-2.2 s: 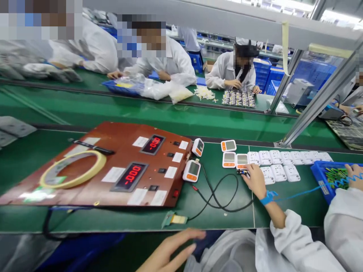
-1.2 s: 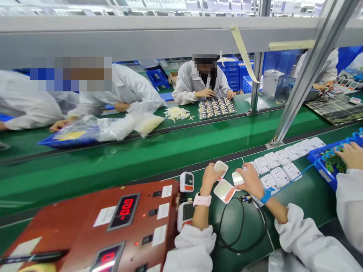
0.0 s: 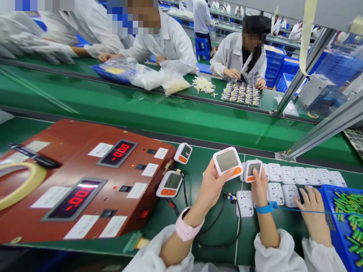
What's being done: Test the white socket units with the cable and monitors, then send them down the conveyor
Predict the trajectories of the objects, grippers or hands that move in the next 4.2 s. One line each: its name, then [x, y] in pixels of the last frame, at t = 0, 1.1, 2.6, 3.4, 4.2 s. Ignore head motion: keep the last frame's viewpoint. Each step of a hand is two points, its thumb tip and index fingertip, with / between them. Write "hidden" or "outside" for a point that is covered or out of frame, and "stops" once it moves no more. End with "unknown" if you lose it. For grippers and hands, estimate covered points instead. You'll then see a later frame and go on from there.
white monitor unit with orange buttons: [228, 163] [230, 148] [165, 120] stops
white monitor unit with orange buttons: [254, 171] [259, 166] [192, 127] stops
white monitor unit with orange buttons: [217, 181] [217, 181] [217, 181] [239, 175] [236, 179]
left hand: [236, 168]/[228, 154] [228, 150]/[225, 144] [232, 169]/[232, 156] [242, 186]/[233, 159] [235, 180]/[234, 171]
right hand: [305, 199]/[297, 195] [255, 172]/[255, 163] [246, 176]/[245, 165] [246, 177]/[240, 167] [243, 181]/[238, 171]

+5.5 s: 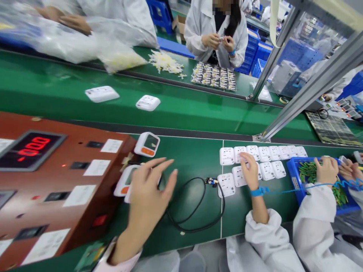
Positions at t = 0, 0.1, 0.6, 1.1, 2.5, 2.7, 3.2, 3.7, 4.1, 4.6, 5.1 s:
white monitor unit with orange buttons: [284, 153] [284, 153] [284, 153] [284, 153] [249, 149] [251, 148] [225, 160] [228, 164] [214, 157] [201, 118] [121, 100]
white monitor unit with orange buttons: [275, 153] [275, 153] [275, 153] [275, 153] [275, 153] [275, 153] [275, 153] [275, 153] [275, 153] [235, 151] [235, 144]
white monitor unit with orange buttons: [253, 152] [253, 152] [253, 152] [255, 153] [207, 150] stops
white monitor unit with orange buttons: [240, 153] [240, 153] [240, 153] [234, 151] [191, 147] stops
white monitor unit with orange buttons: [226, 184] [226, 184] [226, 184] [205, 163] [168, 175] stops
white monitor unit with orange buttons: [239, 176] [239, 176] [238, 174] [221, 164] [194, 169] [194, 169] [189, 168] stops
left hand: [175, 171]/[173, 160] [205, 175]/[206, 166] [213, 201]/[215, 179] [211, 187]/[211, 174] [202, 168]/[201, 156] [201, 170]/[202, 160] [212, 167]/[211, 155] [218, 169]/[216, 158] [221, 157]/[222, 153] [216, 120]/[213, 118] [237, 152]/[236, 135]
right hand: [242, 160]/[239, 156] [257, 162]/[254, 156] [224, 197]/[224, 172] [234, 152]/[236, 140] [244, 154]/[245, 145] [247, 153]/[248, 144] [236, 154]/[224, 145] [241, 159]/[228, 146] [215, 170]/[223, 148] [237, 155]/[239, 143] [246, 152]/[247, 143]

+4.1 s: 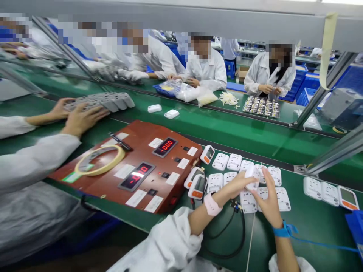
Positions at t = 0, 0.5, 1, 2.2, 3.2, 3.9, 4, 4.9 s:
white monitor unit with orange buttons: [251, 176] [244, 137] [199, 122] stops
white monitor unit with orange buttons: [275, 176] [273, 175] [273, 168] [253, 181] [232, 127] stops
white monitor unit with orange buttons: [260, 172] [260, 172] [260, 172] [260, 172] [260, 172] [266, 176] [266, 180] hidden
left hand: [259, 178]/[261, 174] [258, 142]/[256, 139] [275, 177]/[276, 159] [250, 172]/[259, 177] unknown
right hand: [253, 189]/[262, 169] [275, 180]/[279, 168] [285, 180]/[288, 170] [270, 184]/[267, 174] [267, 181]/[264, 176] [276, 180]/[269, 170] [276, 181]/[266, 171] [270, 181]/[269, 173]

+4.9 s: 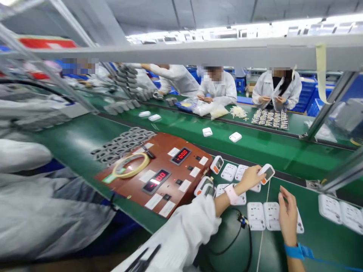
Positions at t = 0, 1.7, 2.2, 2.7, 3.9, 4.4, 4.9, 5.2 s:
white monitor unit with orange buttons: hidden [257, 170] [262, 163] [280, 156] [276, 149] stops
white monitor unit with orange buttons: [256, 216] [256, 216] [256, 216] [256, 216] [256, 175] stops
white monitor unit with orange buttons: [297, 221] [297, 221] [297, 221] [297, 221] [297, 221] [296, 201] [292, 201] [289, 201]
white monitor unit with orange buttons: [330, 209] [330, 209] [330, 209] [330, 209] [330, 209] [330, 209] [316, 197] [287, 175]
white monitor unit with orange buttons: [352, 217] [352, 217] [352, 217] [352, 217] [352, 217] [324, 269] outside [310, 237]
right hand: [279, 196]/[279, 187] [275, 175]/[279, 164] [272, 174]/[276, 163] [283, 162]/[284, 155] [302, 179]/[298, 174] [321, 257]/[336, 249] [316, 264]/[330, 253] [326, 228]/[311, 212]

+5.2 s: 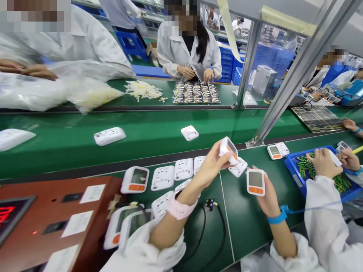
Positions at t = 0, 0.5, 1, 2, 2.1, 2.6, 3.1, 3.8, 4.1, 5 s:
white monitor unit with orange buttons: [238, 167] [238, 167] [238, 167] [238, 167] [238, 167] [238, 167] [238, 167] [238, 167] [239, 165] [183, 156]
white monitor unit with orange buttons: [229, 150] [174, 161] [180, 163] [167, 158] [168, 159] [109, 155] [158, 123] stops
white monitor unit with orange buttons: [256, 182] [215, 164] [214, 162] [215, 140] [217, 131] [113, 136] stops
white monitor unit with orange buttons: hidden hidden hidden [239, 160] [239, 160] [239, 160] [247, 168] [256, 175] [253, 174] [203, 155]
left hand: [233, 151]/[228, 140] [163, 145]/[181, 143] [171, 146]/[185, 147] [170, 150]/[172, 150] [172, 150]/[174, 151] [187, 149]/[180, 143] [184, 152]/[189, 146] [234, 178]/[237, 168] [240, 178]/[243, 162] [168, 145]/[188, 141]
right hand: [263, 173]/[253, 167] [223, 149]/[207, 148] [224, 148]/[208, 146] [213, 145]/[220, 133] [214, 136]/[225, 126] [267, 170]/[249, 153] [235, 136]/[236, 131] [253, 181]/[261, 165] [250, 178]/[255, 168] [216, 152]/[210, 146]

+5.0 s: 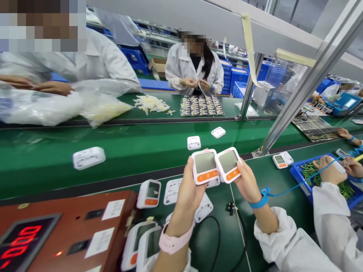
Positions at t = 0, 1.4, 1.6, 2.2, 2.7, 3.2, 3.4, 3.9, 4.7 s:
white monitor unit with orange buttons: [205, 166] [202, 165] [205, 165] [228, 146] [244, 134] stops
white monitor unit with orange buttons: [230, 165] [239, 135] [227, 136] stops
white monitor unit with orange buttons: hidden hidden hidden [276, 165] [276, 165] [271, 171] [271, 172] [262, 175] [243, 162]
left hand: [192, 157]/[207, 152] [194, 161]/[202, 156] [199, 161]/[204, 155] [218, 161]/[223, 157] [217, 162]/[220, 158] [233, 166]/[231, 163] [243, 173]/[240, 171] [244, 176]/[242, 170] [228, 169]/[229, 162]
right hand: [237, 162]/[228, 156] [238, 139]/[238, 133] [246, 140]/[244, 140] unknown

